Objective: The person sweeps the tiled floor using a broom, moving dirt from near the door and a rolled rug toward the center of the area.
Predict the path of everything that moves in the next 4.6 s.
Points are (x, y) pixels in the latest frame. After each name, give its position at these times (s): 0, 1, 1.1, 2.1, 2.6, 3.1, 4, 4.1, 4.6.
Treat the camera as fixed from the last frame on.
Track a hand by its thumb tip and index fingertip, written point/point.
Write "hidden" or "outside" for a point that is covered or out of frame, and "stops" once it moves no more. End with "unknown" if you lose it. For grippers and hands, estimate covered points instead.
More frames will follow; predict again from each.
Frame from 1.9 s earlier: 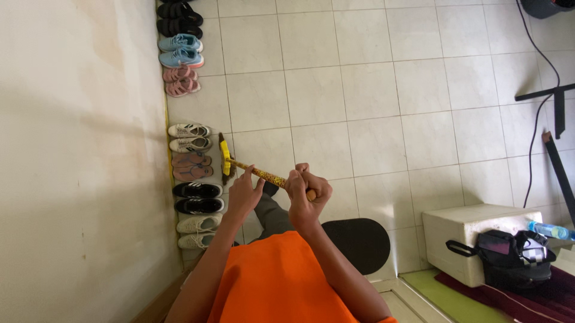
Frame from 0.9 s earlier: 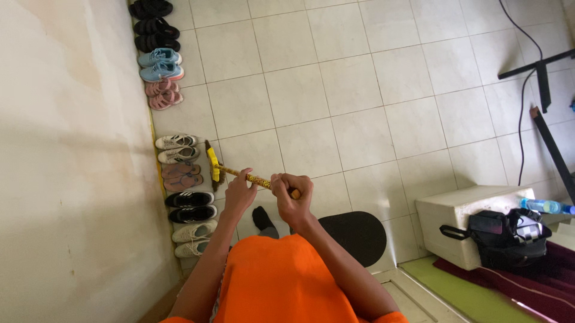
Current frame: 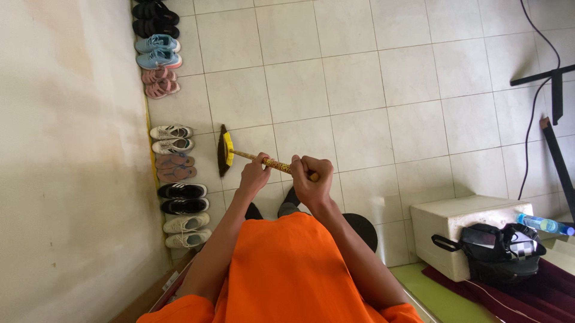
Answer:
yellow broom with patterned handle: (261, 160) (305, 157) (308, 158) (341, 161) (333, 146) (327, 133) (316, 131) (317, 129) (311, 139)
left hand: (273, 162)/(268, 160) (308, 164)/(305, 160) (310, 165)/(308, 161) (336, 173)/(333, 167) (322, 168)/(323, 163) (313, 158)/(314, 154) (294, 153)/(304, 151) (294, 152)/(307, 152) (288, 155)/(305, 154)
right hand: (294, 157)/(308, 180) (348, 154)/(362, 178) (352, 156)/(366, 180) (391, 165)/(405, 193) (356, 153)/(368, 175) (337, 126)/(342, 149) (331, 114)/(328, 135) (334, 113)/(329, 133) (342, 134)/(328, 158)

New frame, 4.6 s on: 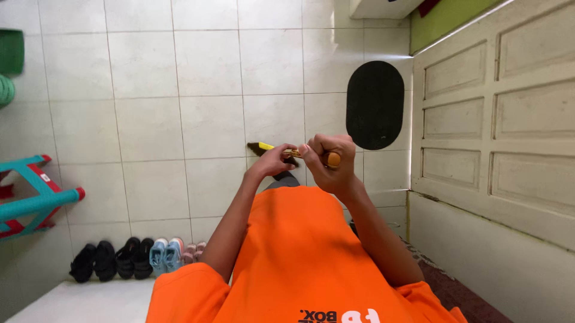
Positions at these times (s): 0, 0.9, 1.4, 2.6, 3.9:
yellow broom with patterned handle: (289, 153) (334, 212) (335, 228) (303, 239) (255, 205)
left hand: (296, 168)/(296, 148) (369, 237)/(374, 224) (371, 268)/(377, 258) (314, 277)/(326, 279) (247, 245)/(252, 230)
right hand: (304, 143)/(327, 161) (319, 181)/(323, 181) (311, 201)/(317, 197) (282, 208)/(287, 207) (251, 185)/(262, 179)

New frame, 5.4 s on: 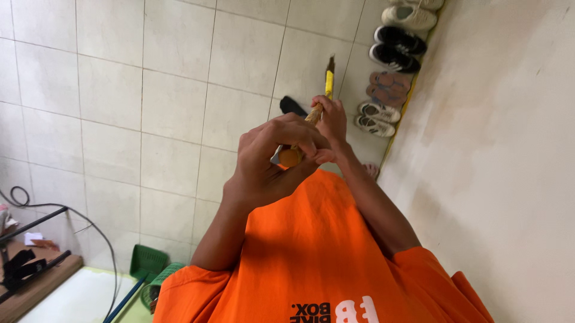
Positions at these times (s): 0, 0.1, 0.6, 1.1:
yellow broom with patterned handle: (317, 110) (321, 120) (336, 158) (343, 179)
left hand: (329, 152)/(306, 146) (330, 169)/(312, 161) (340, 220)/(329, 216) (341, 230)/(332, 229)
right hand: (311, 113)/(313, 105) (315, 120)/(317, 112) (331, 143)/(331, 141) (334, 159)/(338, 156)

